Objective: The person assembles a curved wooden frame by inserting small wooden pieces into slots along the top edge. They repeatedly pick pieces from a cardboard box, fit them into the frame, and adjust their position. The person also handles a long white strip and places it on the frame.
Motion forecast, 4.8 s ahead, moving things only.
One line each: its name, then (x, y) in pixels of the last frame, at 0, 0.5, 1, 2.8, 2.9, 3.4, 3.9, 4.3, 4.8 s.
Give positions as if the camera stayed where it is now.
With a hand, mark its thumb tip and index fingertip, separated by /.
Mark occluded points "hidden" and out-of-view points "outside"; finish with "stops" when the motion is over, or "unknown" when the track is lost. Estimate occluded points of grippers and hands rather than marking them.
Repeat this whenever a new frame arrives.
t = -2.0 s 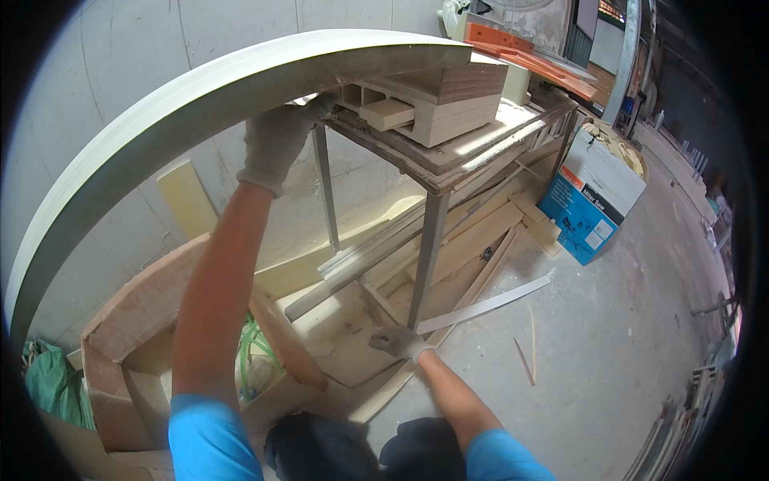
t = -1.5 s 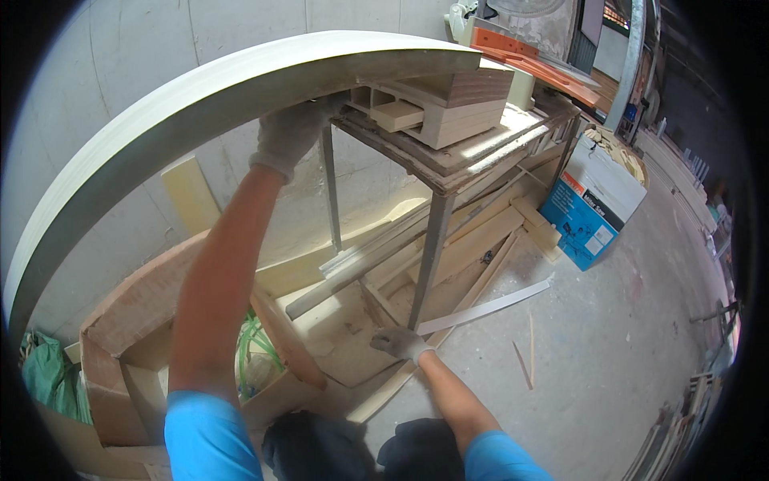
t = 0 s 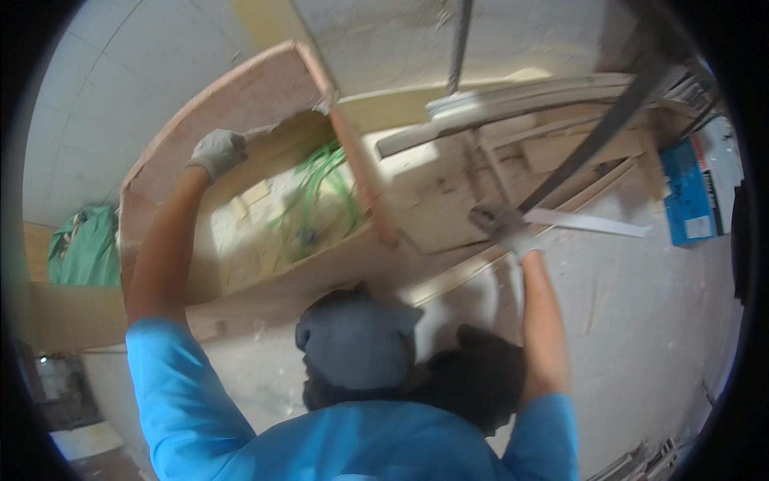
small tan rectangular wood piece: hidden (255, 192) (257, 194) (285, 118) (334, 95) (481, 96) outside hidden hidden
flat pale rectangular wood piece: hidden hidden hidden (286, 127) (337, 103) (515, 116) (675, 62) hidden hidden
left hand: (242, 158)/(238, 153) (237, 220)/(232, 213) (248, 218)/(247, 200) (272, 129)/(282, 119) (321, 95)/(339, 81) (492, 76)/(503, 64) outside unknown
right hand: (471, 221)/(475, 216) (490, 251)/(495, 247) (487, 266)/(494, 264) (430, 183)/(436, 160) (402, 158)/(416, 119) (557, 138)/(559, 112) unknown

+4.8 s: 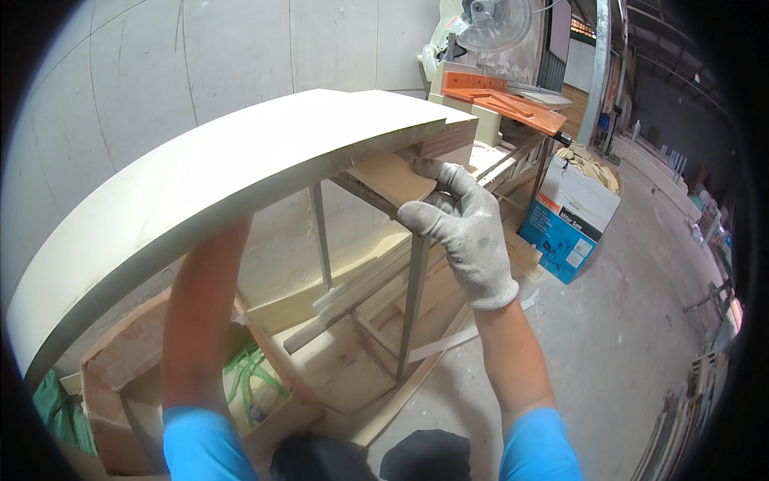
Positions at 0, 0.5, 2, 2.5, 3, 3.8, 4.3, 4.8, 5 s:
flat pale rectangular wood piece: (392, 178) (381, 172) (386, 165) (393, 166) (377, 163) (372, 165) stops
left hand: (270, 138)/(283, 136) (277, 141)/(285, 137) (291, 151)/(286, 140) (297, 155)/(287, 142) (324, 160)/(311, 138) (313, 157)/(303, 138) (323, 171)/(312, 144) (344, 170)/(327, 140) (345, 171)/(327, 140)
right hand: (405, 203)/(414, 177) (384, 189)/(402, 164) (399, 181)/(411, 155) (413, 183)/(420, 162) (405, 185)/(412, 161) (402, 190)/(407, 161) (398, 190)/(405, 166) (402, 194)/(411, 168) (397, 192)/(402, 167)

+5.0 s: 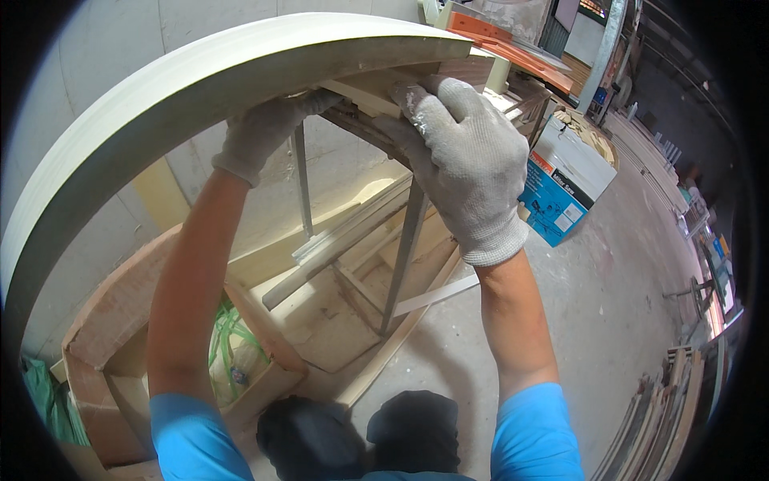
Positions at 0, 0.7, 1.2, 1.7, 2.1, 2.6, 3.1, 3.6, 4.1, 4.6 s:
small tan rectangular wood piece: hidden hidden hidden hidden hidden hidden hidden hidden (223, 205) (200, 338)
flat pale rectangular wood piece: (367, 95) (361, 95) (360, 96) (358, 96) (350, 96) (360, 104) (371, 112) (397, 128) (373, 267) (337, 323)
left hand: (334, 105)/(314, 70) (323, 100)/(307, 77) (320, 100)/(309, 78) (319, 99)/(306, 79) (311, 78)/(327, 52) (314, 81)/(320, 50) (303, 82)/(312, 44) (313, 86)/(314, 59) (220, 195)/(213, 184) (197, 330)/(195, 326)
right hand: (400, 127)/(410, 97) (410, 113)/(405, 93) (410, 120)/(401, 81) (420, 115)/(402, 81) (407, 104)/(401, 76) (414, 89)/(411, 81) (415, 89)/(410, 80) (435, 122)/(440, 87) (416, 275)/(420, 260) (373, 315)/(374, 313)

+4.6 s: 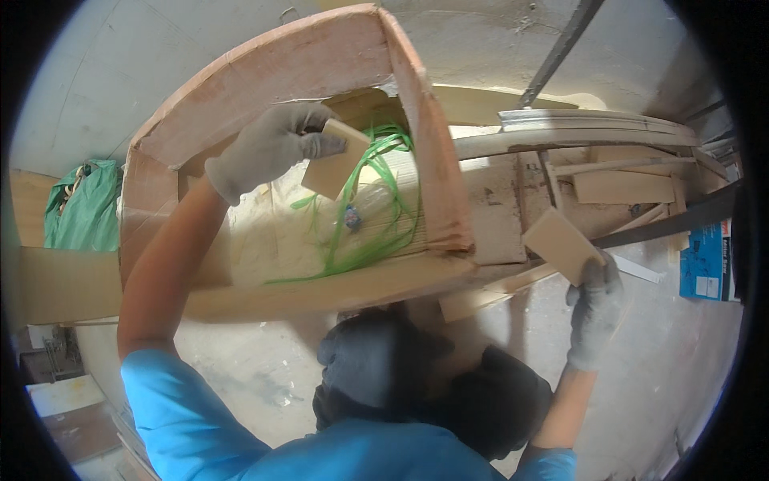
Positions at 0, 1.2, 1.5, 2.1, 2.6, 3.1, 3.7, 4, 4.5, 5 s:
small tan rectangular wood piece: (335, 160) (330, 274) (330, 274) hidden hidden hidden hidden hidden hidden hidden
flat pale rectangular wood piece: (562, 244) (547, 280) (519, 282) (514, 297) (500, 319) stops
narrow wooden shim: hidden hidden hidden hidden (270, 140) (498, 110) outside hidden hidden hidden
narrow wooden shim: hidden hidden hidden hidden (281, 142) (550, 110) (701, 97) hidden hidden hidden
left hand: (341, 147)/(338, 141) (278, 237)/(275, 242) (287, 208)/(285, 209) (307, 246)/(310, 239) (272, 161)/(265, 162) (503, 161)/(513, 138) unknown
right hand: (594, 259)/(581, 250) (572, 286)/(564, 288) (540, 283)/(535, 297) (529, 302)/(523, 308) (544, 285)/(551, 279) (559, 129)/(533, 116) unknown

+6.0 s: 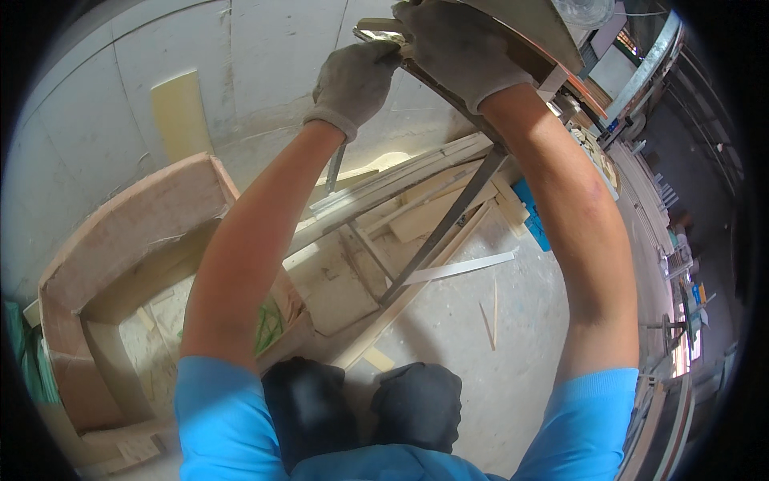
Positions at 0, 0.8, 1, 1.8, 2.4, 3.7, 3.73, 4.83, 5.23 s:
narrow wooden shim: (387, 41) hidden hidden (402, 47) (407, 47) (402, 30) stops
left hand: (394, 59)/(390, 51) (397, 61)/(385, 49) (391, 57)/(378, 48) (388, 33)/(380, 34) (393, 37)/(387, 38) (399, 36)/(372, 15) (398, 36)/(371, 15) (387, 29)/(375, 12) (388, 44)/(373, 22)
right hand: (413, 34)/(412, 22) (410, 26)/(414, 12) (406, 22)/(408, 6) (425, 258)/(428, 235) (428, 259)/(425, 233) (431, 263)/(428, 239) (431, 264)/(428, 239) (437, 256)/(432, 223) (436, 253)/(431, 226)

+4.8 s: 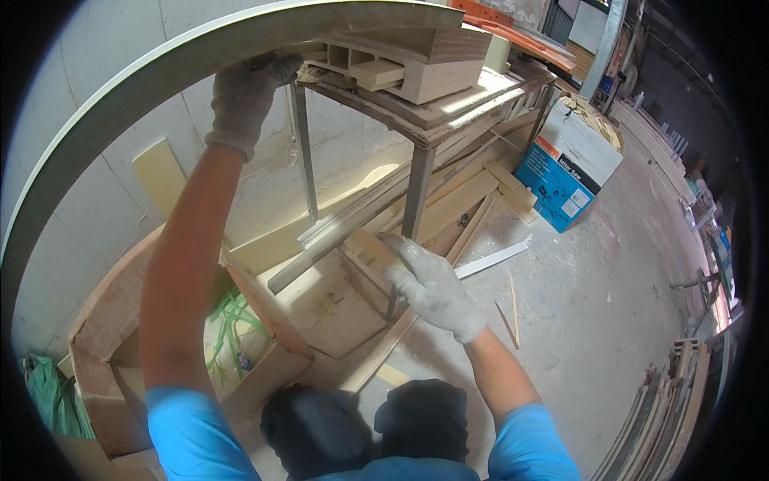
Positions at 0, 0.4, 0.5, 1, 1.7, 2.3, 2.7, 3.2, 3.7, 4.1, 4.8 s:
narrow wooden shim: (375, 250) (372, 251) (373, 253) (382, 240) (327, 127) (292, 59) (297, 56) (303, 56) (291, 48) (291, 48) hidden
left hand: (293, 61)/(281, 47) (298, 75)/(283, 57) (299, 75)/(283, 57) (293, 80)/(275, 62) (256, 83)/(250, 75) (276, 60)/(273, 51) (280, 59)/(279, 49) (275, 55)/(280, 45) (288, 226)/(288, 206) (261, 250)/(257, 223) (344, 340)/(341, 322)
right hand: (392, 272)/(386, 238) (389, 269)/(386, 241) (388, 268)/(385, 245) (398, 252)/(390, 237) (325, 194)/(321, 181) (341, 184)/(332, 188) (343, 184)/(333, 186) (344, 186)/(332, 187) (312, 227)/(314, 209) (309, 226)/(311, 218) (395, 301)/(400, 296)

